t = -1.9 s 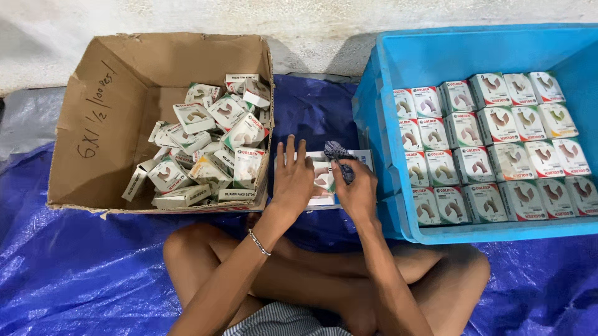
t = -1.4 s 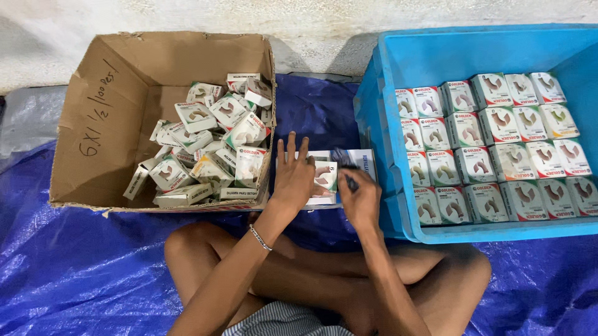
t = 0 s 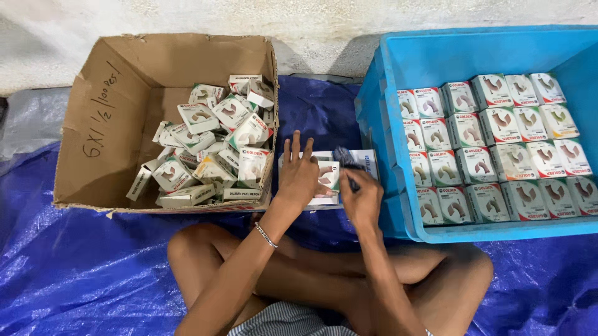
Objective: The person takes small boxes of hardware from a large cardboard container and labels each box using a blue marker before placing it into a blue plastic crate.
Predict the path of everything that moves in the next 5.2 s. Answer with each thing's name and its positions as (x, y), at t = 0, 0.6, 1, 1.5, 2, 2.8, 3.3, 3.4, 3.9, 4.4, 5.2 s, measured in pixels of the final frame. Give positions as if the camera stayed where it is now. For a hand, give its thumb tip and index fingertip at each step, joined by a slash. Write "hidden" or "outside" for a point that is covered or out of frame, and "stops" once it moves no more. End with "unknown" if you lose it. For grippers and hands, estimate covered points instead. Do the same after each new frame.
dark blue patterned cloth: (348, 167) (352, 175) (353, 173) (345, 160) (344, 182) (344, 180) (342, 178) (340, 176) (337, 171) (338, 153) (338, 152)
left hand: (331, 192)/(312, 159) (338, 180)/(308, 168) (326, 171)/(302, 159) (320, 200)/(315, 155) (324, 202)/(313, 155) (323, 204)/(313, 155) (325, 203)/(313, 155) (324, 202)/(313, 154) (324, 203)/(313, 154) (324, 201)/(314, 154) (324, 195)/(314, 154)
right hand: (341, 172)/(340, 171) (348, 182)/(347, 176) (350, 180)/(351, 174) (339, 163)/(338, 159) (337, 190)/(333, 184) (335, 185)/(332, 181) (332, 194)/(329, 188) (331, 194)/(328, 191) (332, 180)/(334, 164) (326, 163)/(331, 150) (326, 160)/(331, 151)

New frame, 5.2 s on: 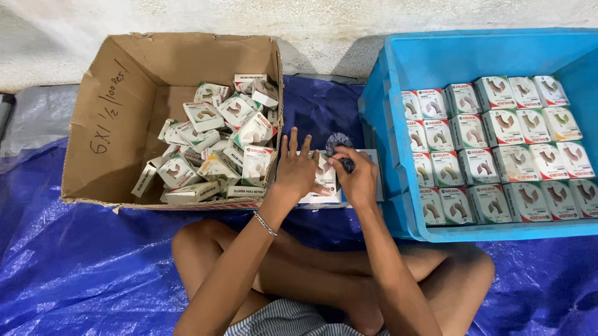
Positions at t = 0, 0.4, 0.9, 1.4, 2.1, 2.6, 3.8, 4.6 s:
dark blue patterned cloth: (341, 151) (344, 182) (342, 162) (339, 152) (341, 155) (346, 182) (343, 161) (344, 162)
left hand: (327, 194)/(316, 153) (325, 196)/(316, 154) (322, 192)/(317, 154) (323, 192)/(316, 153) (322, 192)/(316, 154) (323, 192)/(316, 154) (318, 183)/(319, 156) (318, 188)/(318, 164)
right hand: (329, 159)/(334, 150) (331, 194)/(333, 187) (329, 172)/(332, 168) (331, 163)/(338, 156) (331, 163)/(337, 157) (329, 185)/(337, 182) (331, 161)/(345, 154) (335, 167)/(342, 161)

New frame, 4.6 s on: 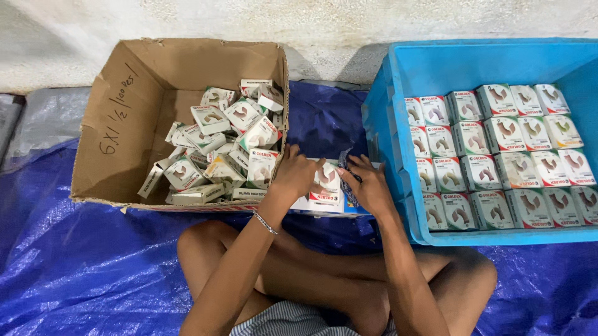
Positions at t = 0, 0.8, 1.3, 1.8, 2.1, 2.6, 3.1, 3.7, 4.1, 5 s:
dark blue patterned cloth: (349, 166) (348, 167) (346, 188) (348, 168) (347, 189) (342, 188) (337, 178) (332, 171) (335, 173) (331, 193)
left hand: (322, 191)/(322, 167) (322, 190)/(324, 167) (326, 205)/(323, 162) (323, 203)/(323, 162) (323, 204)/(323, 162) (323, 204)/(323, 162) (324, 204)/(324, 161) (325, 203)/(324, 162) (323, 203)/(323, 162) (314, 191)/(324, 164)
right hand: (339, 170)/(346, 165) (337, 171)/(344, 165) (332, 198)/(330, 194) (334, 178)/(337, 174) (332, 199)/(334, 194) (331, 200)/(330, 189) (331, 188)/(328, 179) (335, 184)/(333, 163) (339, 180)/(345, 154) (328, 202)/(330, 174)

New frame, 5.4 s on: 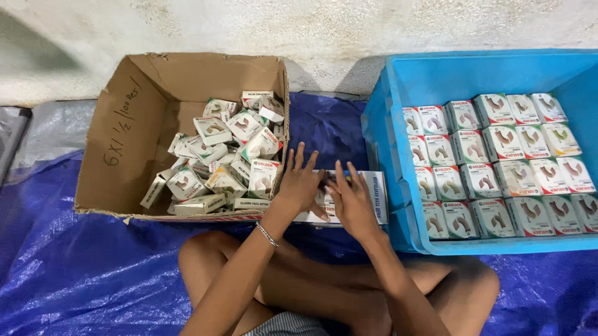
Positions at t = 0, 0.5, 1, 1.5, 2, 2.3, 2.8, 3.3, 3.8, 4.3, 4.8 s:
dark blue patterned cloth: (330, 183) (333, 191) (330, 204) (329, 183) (331, 180) (329, 206) (332, 201) (328, 188) (331, 181) (338, 187) (336, 201)
left hand: (322, 214)/(324, 172) (321, 206)/(319, 169) (316, 187)/(316, 171) (314, 189)/(319, 173) (313, 190)/(320, 173) (313, 193)/(317, 173) (311, 194)/(318, 173) (311, 191)/(319, 173) (313, 191)/(320, 173) (314, 200)/(319, 172) (310, 190)/(318, 174)
right hand: (330, 188)/(337, 162) (346, 196)/(356, 169) (322, 214)/(327, 182) (325, 196)/(332, 169) (335, 186)/(348, 162) (337, 214)/(341, 188) (334, 208)/(335, 183) (331, 194)/(331, 176) (339, 184)/(344, 162) (344, 195)/(347, 173) (343, 209)/(340, 191)

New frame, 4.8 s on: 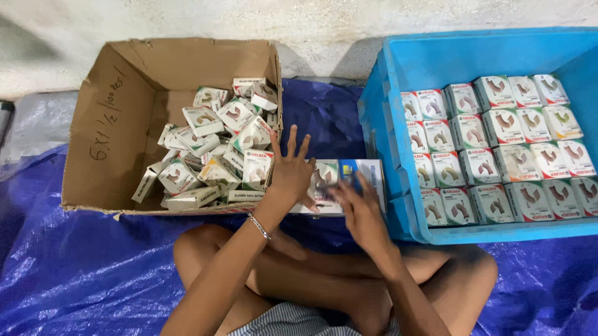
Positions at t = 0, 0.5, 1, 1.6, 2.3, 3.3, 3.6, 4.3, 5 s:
dark blue patterned cloth: (333, 191) (326, 200) (322, 180) (324, 180) (322, 200) (323, 174) (333, 192) (341, 177) (325, 172)
left hand: (305, 181)/(313, 164) (309, 181)/(314, 162) (311, 188)/(315, 162) (313, 200)/(313, 162) (307, 184)/(311, 163) (314, 206)/(314, 163) (318, 209)/(314, 162) stops
right hand: (340, 199)/(336, 181) (331, 208)/(333, 181) (321, 191)/(324, 165) (327, 188)/(330, 164) (323, 203)/(320, 180) (321, 185)/(331, 154) (339, 203)/(349, 172) (340, 185)/(353, 157) (322, 181)/(334, 151)

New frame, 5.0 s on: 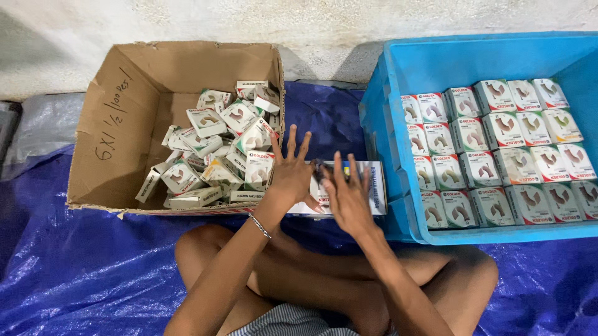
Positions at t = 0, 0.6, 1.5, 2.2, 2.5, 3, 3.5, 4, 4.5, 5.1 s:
dark blue patterned cloth: (325, 173) (322, 173) (339, 200) (345, 192) (326, 193) (324, 183) (334, 189) (340, 192) (340, 204) (343, 212)
right hand: (323, 181)/(335, 151) (325, 180)/(338, 151) (343, 201)/(349, 170) (340, 186)/(355, 157) (317, 200)/(325, 169) (318, 189)/(322, 162) (335, 181)/(343, 152) (344, 181)/(353, 155) (340, 194)/(352, 165) (342, 189)/(358, 160)

